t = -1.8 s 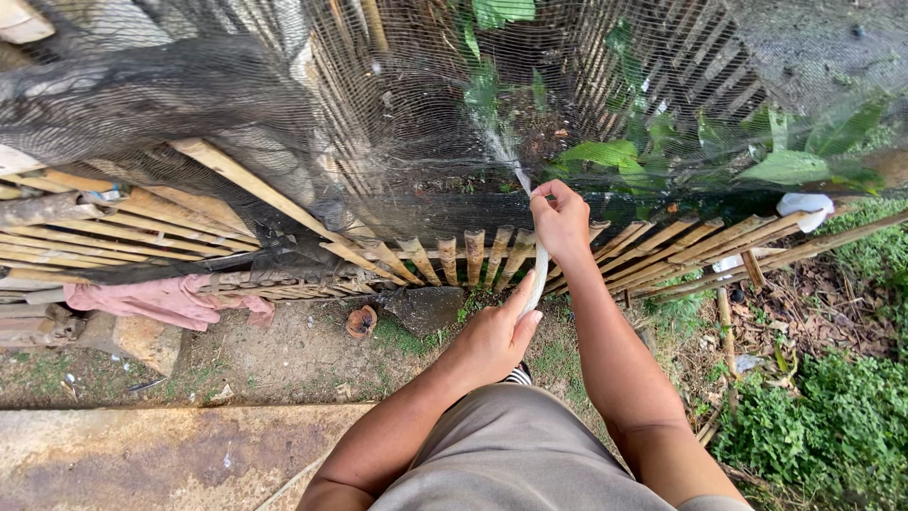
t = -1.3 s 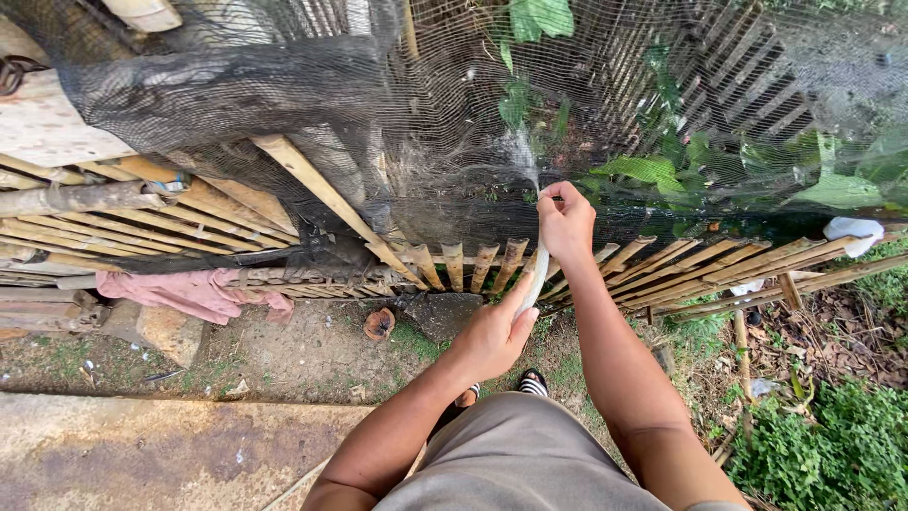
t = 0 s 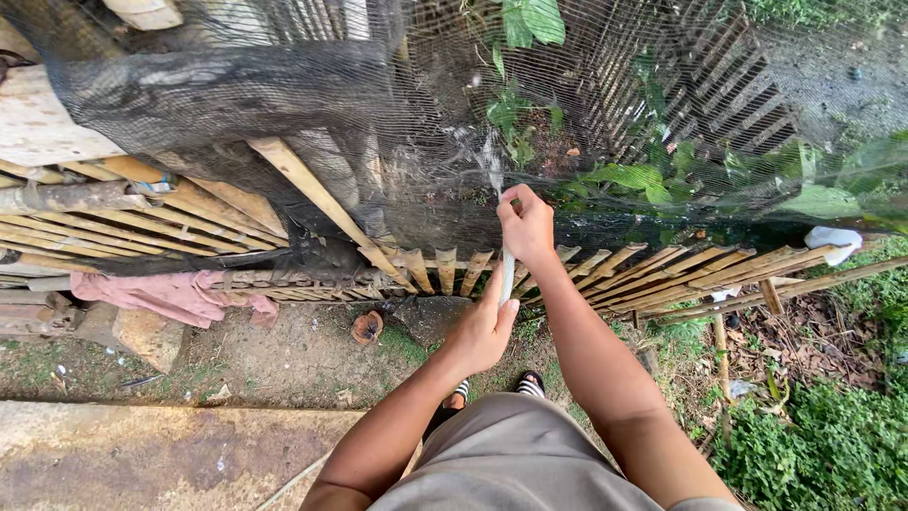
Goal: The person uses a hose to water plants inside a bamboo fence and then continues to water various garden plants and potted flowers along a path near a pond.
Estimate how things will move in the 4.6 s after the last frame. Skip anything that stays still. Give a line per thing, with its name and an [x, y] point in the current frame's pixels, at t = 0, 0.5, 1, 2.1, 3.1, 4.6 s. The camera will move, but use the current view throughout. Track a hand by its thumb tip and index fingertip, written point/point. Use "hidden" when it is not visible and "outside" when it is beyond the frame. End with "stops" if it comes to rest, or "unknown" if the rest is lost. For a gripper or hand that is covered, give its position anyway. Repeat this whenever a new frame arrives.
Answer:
white garden hose: [508, 274] [554, 284] [621, 284] [637, 295] [621, 298] [611, 303]
left hand: [513, 300]/[496, 260] [575, 312]/[551, 262] [639, 314]/[625, 267] [646, 330]/[627, 286] [634, 334]/[617, 282] [615, 337]/[607, 290]
right hand: [503, 204]/[504, 200] [533, 217]/[530, 215] [626, 218]/[625, 216] [644, 227]/[642, 226] [628, 226]/[624, 223] [627, 235]/[627, 234]

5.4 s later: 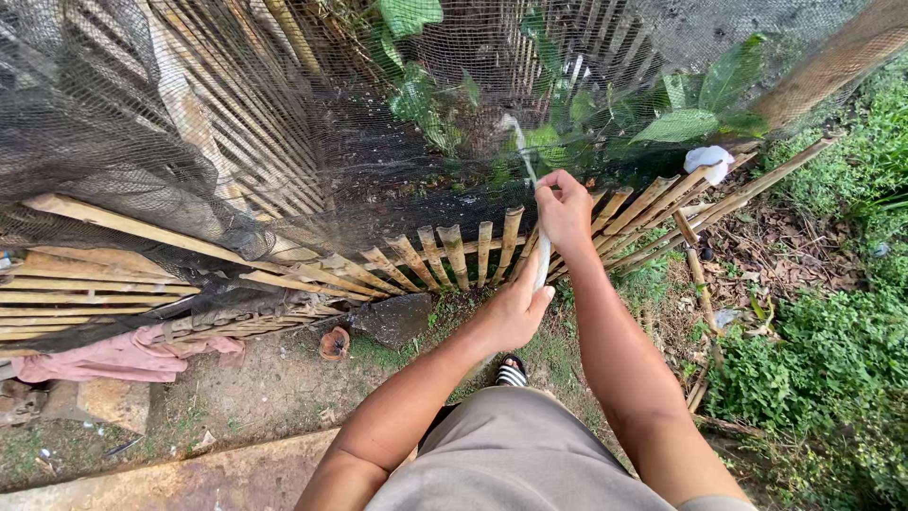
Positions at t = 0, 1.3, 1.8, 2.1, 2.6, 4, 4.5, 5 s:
white garden hose: [543, 258] [526, 257] [514, 266] [510, 270] [510, 270] [506, 275] [533, 272] [569, 269]
left hand: [551, 287]/[532, 242] [530, 286]/[513, 245] [515, 299]/[496, 258] [508, 306]/[493, 264] [514, 304]/[500, 258] [513, 308]/[497, 265] [534, 309]/[520, 266] [584, 303]/[569, 256]
right hand: [542, 189]/[540, 187] [529, 188]/[528, 186] [513, 194]/[511, 192] [508, 200]/[507, 198] [510, 199]/[511, 199] [501, 208]/[503, 206] [531, 203]/[532, 202] [562, 201]/[563, 198]

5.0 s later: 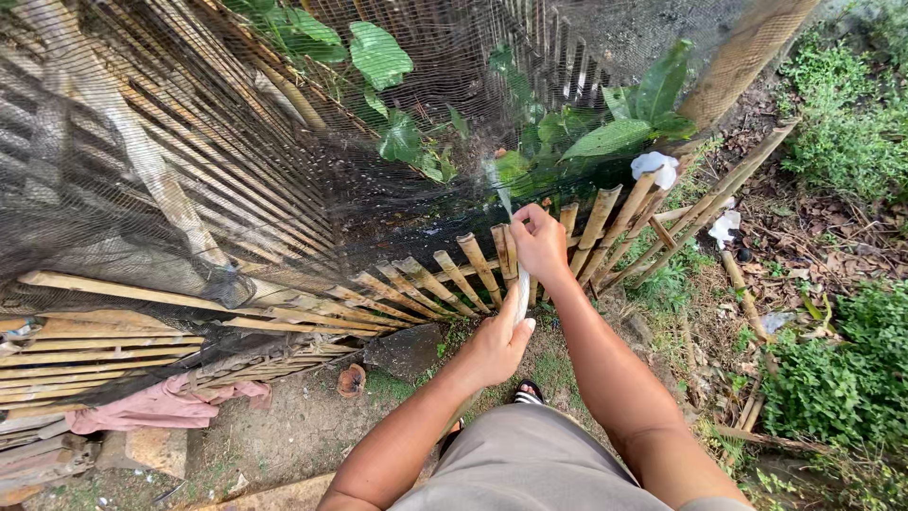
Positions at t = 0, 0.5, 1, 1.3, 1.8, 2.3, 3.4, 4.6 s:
white garden hose: [524, 288] [524, 293] [497, 292] [449, 297] [391, 305] [406, 301] [547, 284] [532, 281]
left hand: [530, 321]/[515, 276] [536, 324]/[511, 279] [500, 326]/[484, 284] [448, 327]/[433, 288] [376, 338]/[370, 299] [392, 334]/[390, 292] [558, 314]/[539, 273] [545, 313]/[519, 275]
right hand: [514, 223]/[517, 220] [495, 228]/[493, 229] [488, 230]/[490, 227] [440, 232]/[442, 229] [389, 243]/[393, 241] [407, 237]/[411, 235] [542, 217]/[540, 214] [519, 215]/[517, 213]

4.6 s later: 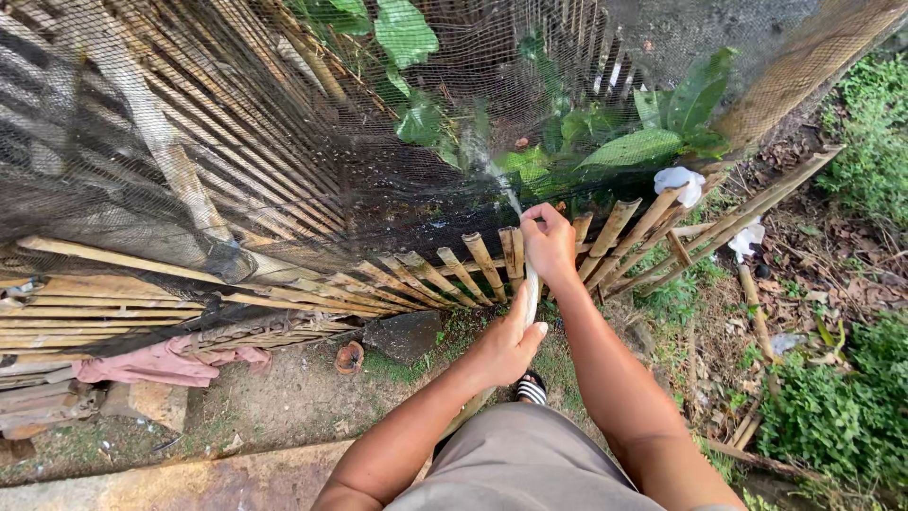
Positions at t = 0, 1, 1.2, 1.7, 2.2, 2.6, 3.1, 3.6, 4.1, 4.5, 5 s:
white garden hose: [532, 291] [500, 288] [508, 286] [513, 284] [495, 285] [472, 287] [449, 292] [453, 286] [496, 277] [532, 276] [507, 271]
left hand: [540, 327]/[519, 284] [501, 322]/[486, 275] [504, 324]/[492, 280] [518, 316]/[498, 269] [495, 315]/[481, 271] [465, 322]/[456, 280] [437, 324]/[436, 280] [442, 320]/[436, 275] [495, 307]/[482, 267] [523, 307]/[532, 265] [494, 292]/[508, 260]
right hand: [527, 220]/[526, 218] [501, 215]/[502, 214] [507, 214]/[508, 213] [508, 210]/[507, 211] [494, 212]/[493, 211] [475, 214]/[475, 213] [461, 224]/[464, 223] [456, 215]/[457, 213] [497, 209]/[500, 208] [548, 213]/[550, 216] [518, 212]/[517, 218]

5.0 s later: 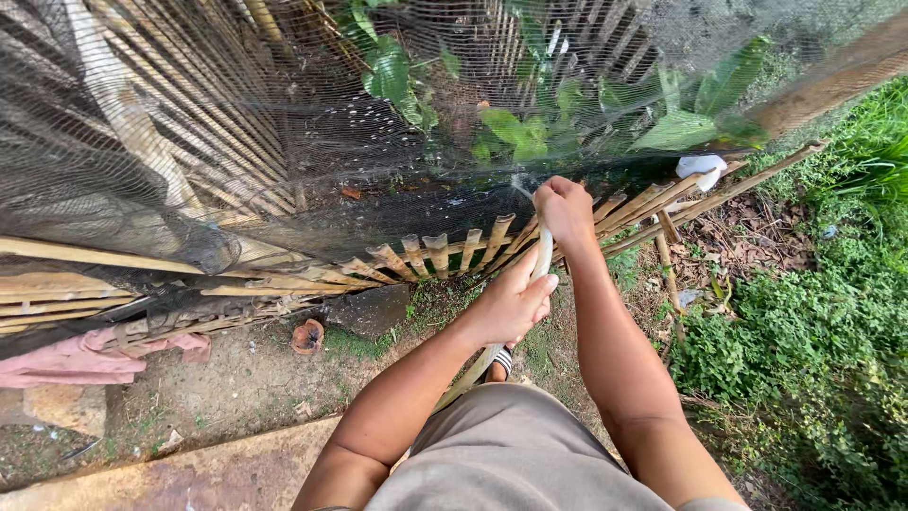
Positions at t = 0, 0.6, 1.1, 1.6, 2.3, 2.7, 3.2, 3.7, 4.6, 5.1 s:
white garden hose: [543, 255] [554, 254] [572, 255] [559, 240] [535, 231] [487, 227] [469, 230] [468, 235] stops
left hand: [552, 282]/[556, 246] [554, 279]/[559, 241] [574, 279]/[581, 238] [564, 266]/[566, 235] [542, 258]/[544, 222] [475, 252]/[487, 220] [439, 259]/[457, 226] [448, 257]/[461, 223] [449, 257]/[460, 226] [456, 260]/[464, 221]
right hand: [544, 191]/[539, 197] [568, 188]/[568, 196] [592, 187]/[587, 192] [576, 180]/[567, 183] [550, 179]/[542, 180] [514, 178]/[517, 184] [502, 184]/[507, 205] [498, 190]/[503, 208] stops

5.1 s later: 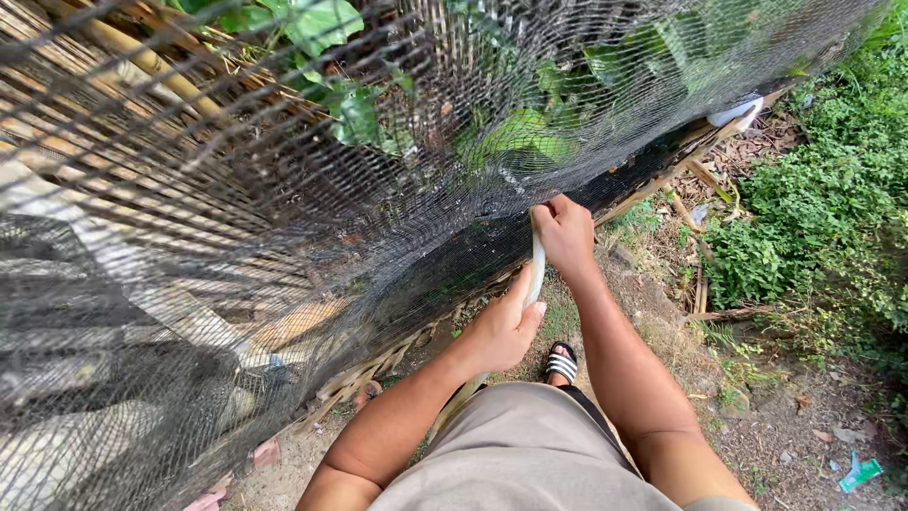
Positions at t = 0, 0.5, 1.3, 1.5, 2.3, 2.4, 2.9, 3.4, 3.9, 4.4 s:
white garden hose: [538, 268] [540, 272] [538, 271] [534, 270] [561, 270] [578, 274] [649, 304] [655, 365] [670, 445] [638, 377]
left hand: [543, 302]/[529, 256] [552, 302]/[540, 253] [540, 301]/[532, 257] [536, 302]/[526, 257] [579, 308]/[556, 266] [600, 314]/[574, 271] [682, 353]/[648, 306] [690, 427]/[656, 375] [693, 510]/[663, 449] [668, 439]/[634, 387]
right hand: [538, 207]/[546, 217] [537, 207]/[542, 211] [542, 207]/[548, 218] [534, 206]/[544, 220] [554, 203]/[551, 199] [568, 207]/[564, 206] [632, 232]/[627, 227] [635, 287]/[631, 281] [656, 353]/[654, 347] [619, 298]/[615, 294]

